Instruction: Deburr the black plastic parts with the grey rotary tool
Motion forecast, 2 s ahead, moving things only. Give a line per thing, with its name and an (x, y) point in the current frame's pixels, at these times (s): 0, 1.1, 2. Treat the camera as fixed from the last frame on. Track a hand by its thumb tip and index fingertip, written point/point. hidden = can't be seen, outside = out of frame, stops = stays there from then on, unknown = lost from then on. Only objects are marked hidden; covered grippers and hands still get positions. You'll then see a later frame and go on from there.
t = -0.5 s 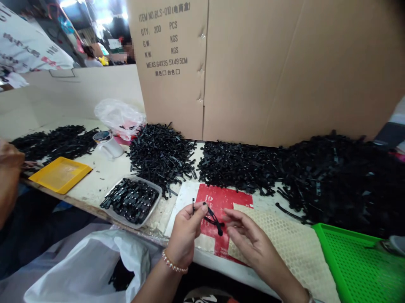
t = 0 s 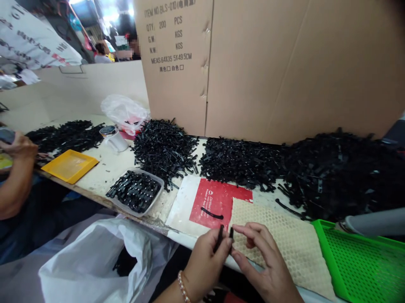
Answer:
pair of black plastic parts: (225, 236) (246, 241) (246, 238)
left hand: (233, 240)/(232, 247) (243, 238)/(242, 245) (246, 239)/(242, 249)
right hand: (235, 251)/(232, 233) (248, 248)/(245, 234) (254, 250)/(250, 246)

